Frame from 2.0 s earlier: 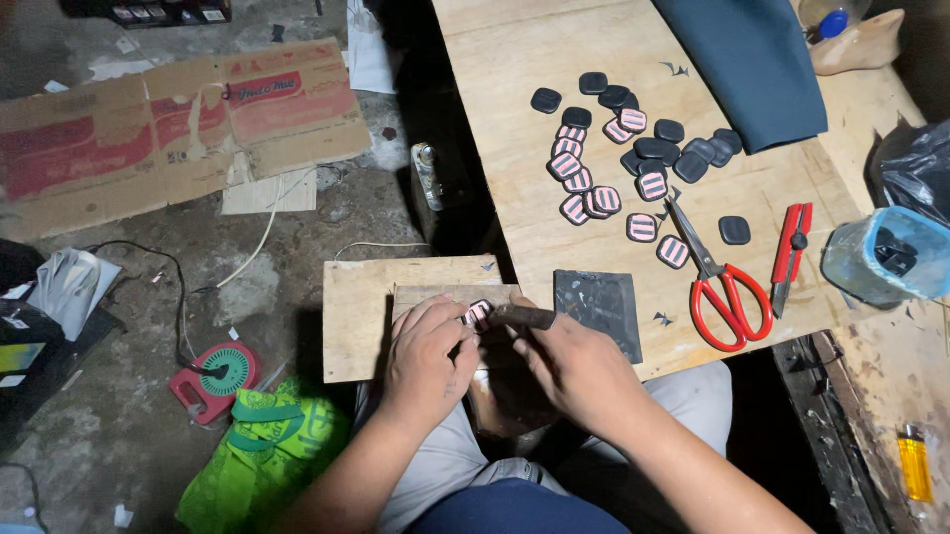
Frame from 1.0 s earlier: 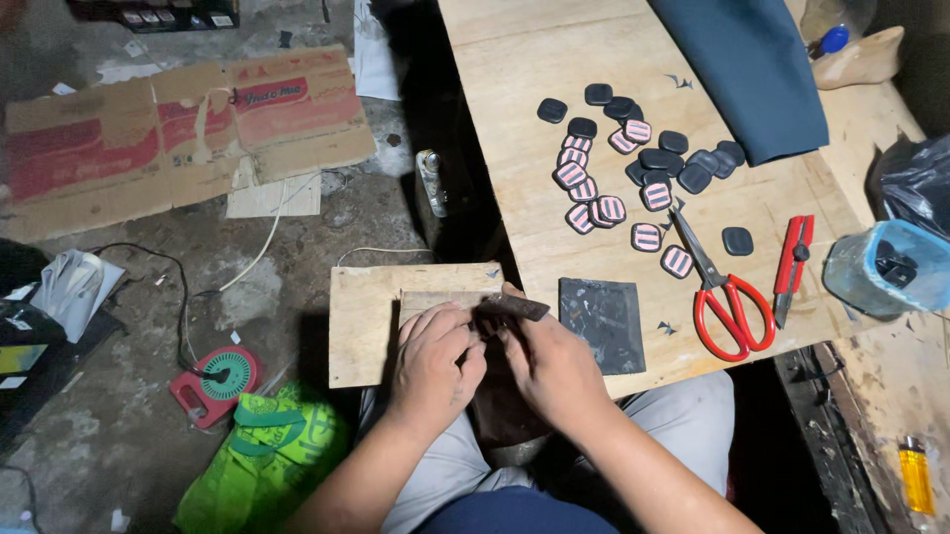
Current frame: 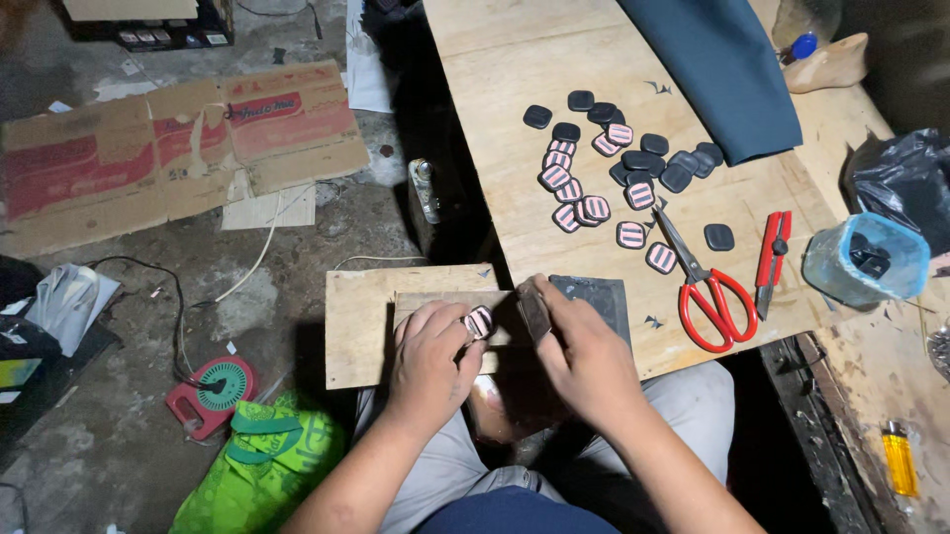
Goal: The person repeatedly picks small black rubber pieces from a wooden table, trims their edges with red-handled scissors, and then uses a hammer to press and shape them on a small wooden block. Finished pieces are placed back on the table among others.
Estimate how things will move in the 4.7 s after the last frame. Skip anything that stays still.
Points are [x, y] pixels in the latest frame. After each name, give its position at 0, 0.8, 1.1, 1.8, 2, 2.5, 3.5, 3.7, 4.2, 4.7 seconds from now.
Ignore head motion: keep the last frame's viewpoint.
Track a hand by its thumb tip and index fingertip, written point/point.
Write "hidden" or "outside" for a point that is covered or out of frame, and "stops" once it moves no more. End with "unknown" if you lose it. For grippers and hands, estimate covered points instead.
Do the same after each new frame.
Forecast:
hammer with wooden handle: [534, 314] [641, 344] stops
red-handled scissors: [696, 273] [696, 273] [696, 273] [696, 273] [696, 273] [696, 273] [715, 276] [729, 273] [580, 407] [574, 410]
black rubber piece with pink-striped side: [478, 322] [567, 365] [742, 303] hidden hidden hidden hidden hidden hidden hidden
black rubber piece with pink-striped side: [595, 208] [595, 208] [595, 208] [595, 208] [595, 208] [595, 208] [513, 349] [512, 341] [498, 329] [499, 335]
left hand: [477, 349]/[472, 333] [549, 358]/[556, 355] [538, 318]/[536, 307] [526, 299]/[522, 290] [522, 298]/[519, 291] [518, 297]/[516, 290] [559, 354]/[552, 333] [546, 346]/[542, 323] [518, 323]/[515, 311] [514, 325]/[517, 314]
right hand: [539, 335]/[543, 288] [593, 377]/[588, 350] [769, 308]/[757, 298] [706, 249]/[709, 238] [664, 231]/[671, 203] [670, 205]/[671, 195] [729, 306]/[755, 284] [741, 311]/[774, 293] [606, 435]/[576, 433] [601, 435]/[572, 438]

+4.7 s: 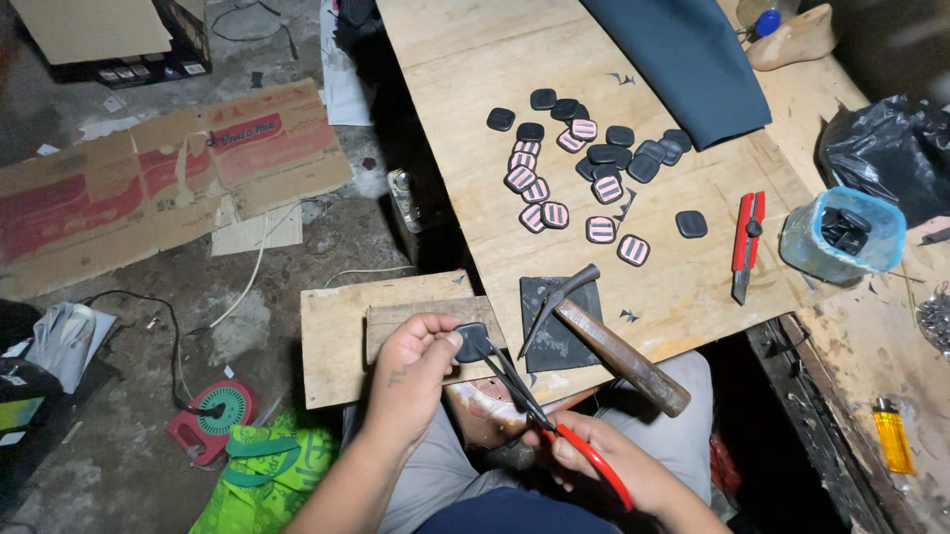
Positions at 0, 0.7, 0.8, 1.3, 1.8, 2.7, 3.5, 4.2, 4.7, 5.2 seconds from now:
black rubber piece with pink-striped side: [472, 343] [472, 345] [472, 344] [462, 328] [468, 335] [467, 344] [468, 329] [474, 335] [453, 331] [468, 334]
left hand: [457, 337]/[461, 324] [456, 336]/[468, 327] [455, 336]/[466, 326] [450, 338]/[454, 314] [456, 344]/[465, 322] [457, 342]/[467, 335] [463, 344]/[464, 340] [463, 343]/[466, 344] [454, 338]/[454, 325] [451, 333]/[461, 329]
right hand: [551, 443]/[528, 446] [540, 446]/[544, 451] [539, 445]/[545, 450] [539, 453]/[540, 447] [535, 453]/[549, 440] [532, 446]/[544, 446] [525, 446]/[553, 407] [532, 446]/[536, 439] [530, 462]/[534, 437] [536, 453]/[522, 443]

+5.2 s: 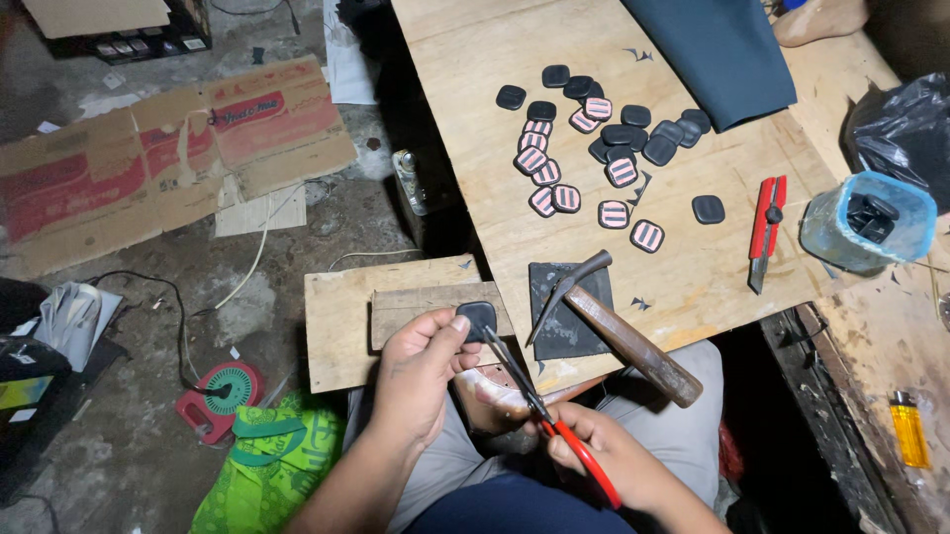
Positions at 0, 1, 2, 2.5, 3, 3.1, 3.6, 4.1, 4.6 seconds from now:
left hand: [461, 322]/[472, 318] [462, 325]/[470, 330] [464, 324]/[471, 329] [466, 327]/[475, 325] [464, 326]/[473, 327] [464, 327]/[471, 329] [459, 328]/[454, 305] [465, 338]/[465, 327] [461, 335]/[461, 328]
right hand: [548, 447]/[532, 435] [547, 429]/[528, 438] [540, 428]/[534, 440] [553, 429]/[528, 441] [541, 433]/[534, 440] [541, 438]/[535, 440] [536, 448]/[536, 432] [529, 449]/[538, 423] [530, 442]/[534, 427]

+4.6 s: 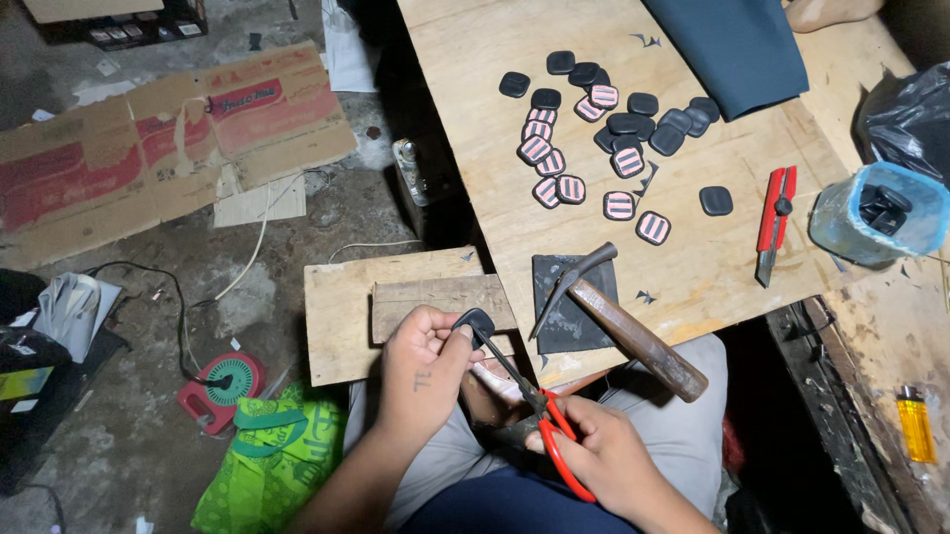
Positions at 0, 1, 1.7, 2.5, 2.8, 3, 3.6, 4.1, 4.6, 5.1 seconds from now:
red-handled scissors: [536, 398] [536, 395] [539, 390] [539, 393] [534, 397] [533, 403] [535, 402] [536, 403] [700, 243] [703, 242]
black rubber piece with pink-striped side: [473, 326] [471, 313] [469, 313] [476, 322] [481, 317] [481, 316] [486, 318] [487, 320] [469, 330] [518, 354]
left hand: [464, 331]/[465, 324] [466, 330]/[460, 327] [467, 327]/[457, 325] [463, 337]/[464, 331] [473, 330]/[467, 330] [475, 329]/[470, 331] [480, 330]/[474, 330] [480, 334]/[474, 332] [470, 344]/[463, 314] [516, 365]/[518, 339]
right hand: [536, 440]/[539, 424] [534, 435]/[548, 410] [534, 431]/[555, 409] [534, 436]/[556, 406] [529, 441]/[541, 421] [535, 442]/[526, 422] [537, 442]/[526, 423] [538, 441]/[533, 437] [690, 282]/[726, 263] [604, 343]/[602, 318]

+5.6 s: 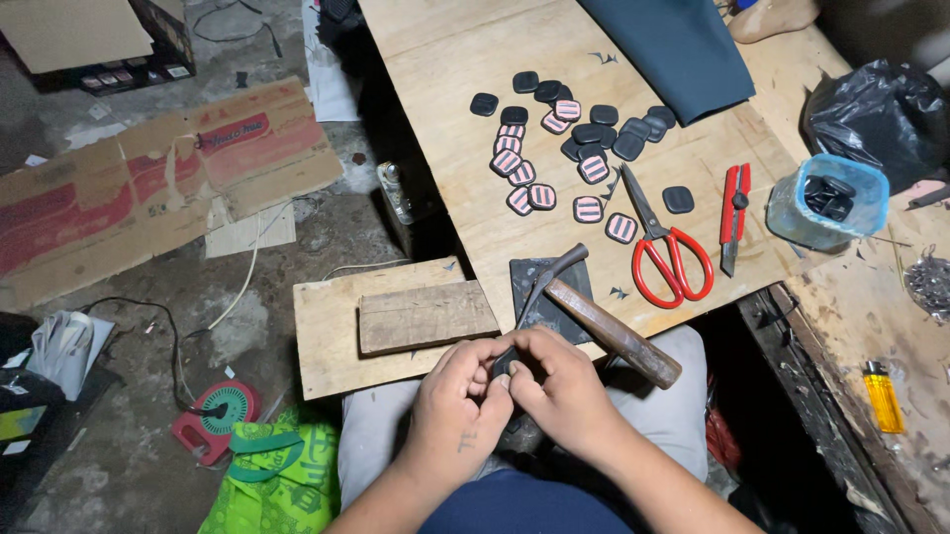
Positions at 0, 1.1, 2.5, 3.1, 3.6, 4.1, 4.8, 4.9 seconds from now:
hammer with wooden handle: [597, 322] [579, 295] [556, 386] [555, 387] [528, 422] [545, 425] [532, 354] [516, 338]
black rubber piece with pink-striped side: [502, 363] [466, 340] [481, 343] [503, 383] [486, 353] [500, 382] [430, 309] [429, 308]
left hand: [506, 378]/[506, 346] [450, 344]/[454, 328] [466, 355]/[469, 344] [492, 382]/[501, 364] [479, 368]/[478, 365] [481, 379]/[488, 374] [411, 330]/[420, 315] [409, 333]/[416, 310]
right hand: [515, 369]/[509, 344] [570, 322]/[597, 298] [520, 380]/[530, 362] [518, 388]/[524, 362] [497, 421]/[511, 399] [498, 417]/[525, 412] [529, 370]/[548, 346] [530, 366]/[532, 323]

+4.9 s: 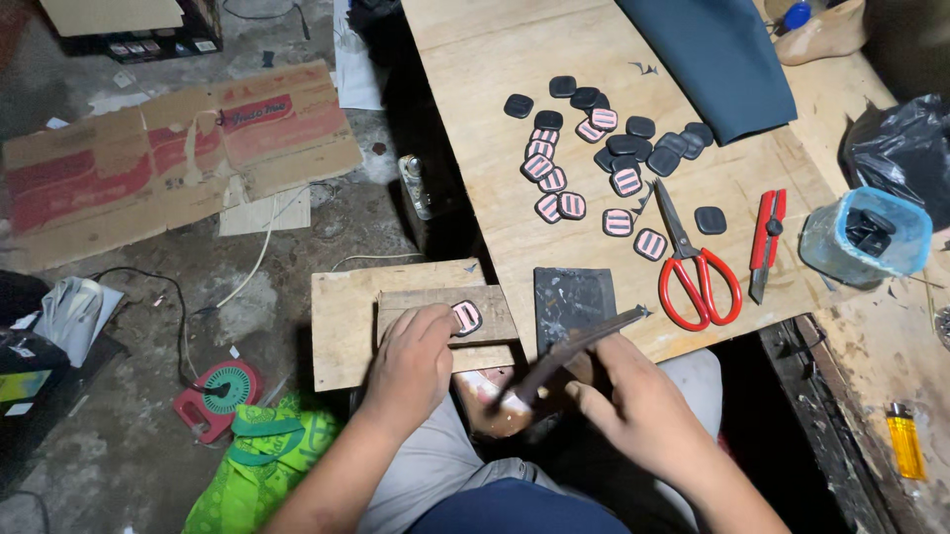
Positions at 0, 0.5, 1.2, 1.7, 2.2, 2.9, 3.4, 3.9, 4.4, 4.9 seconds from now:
hammer with wooden handle: [564, 360] [482, 335] [485, 309] [476, 318] [484, 319] [555, 418] [563, 412] [555, 421] [559, 419] [565, 405]
black rubber piece with pink-striped side: [466, 317] [452, 311] [443, 318] [449, 308] [447, 313] [483, 345] [515, 367] [503, 348] [506, 363] [496, 365]
left hand: [444, 341]/[453, 318] [453, 344]/[438, 292] [447, 335]/[433, 295] [450, 333]/[436, 291] [453, 345]/[430, 290] [482, 351]/[486, 327] [496, 359]/[510, 346] [486, 351]/[492, 336] [490, 366]/[507, 344] [486, 372]/[502, 353]
right hand: [571, 388]/[575, 343] [490, 362]/[462, 305] [490, 329]/[477, 281] [465, 347]/[465, 318] [480, 346]/[478, 318] [537, 422]/[537, 381] [547, 422]/[538, 394] [538, 421]/[539, 393] [542, 427]/[530, 399] [529, 417]/[534, 397]

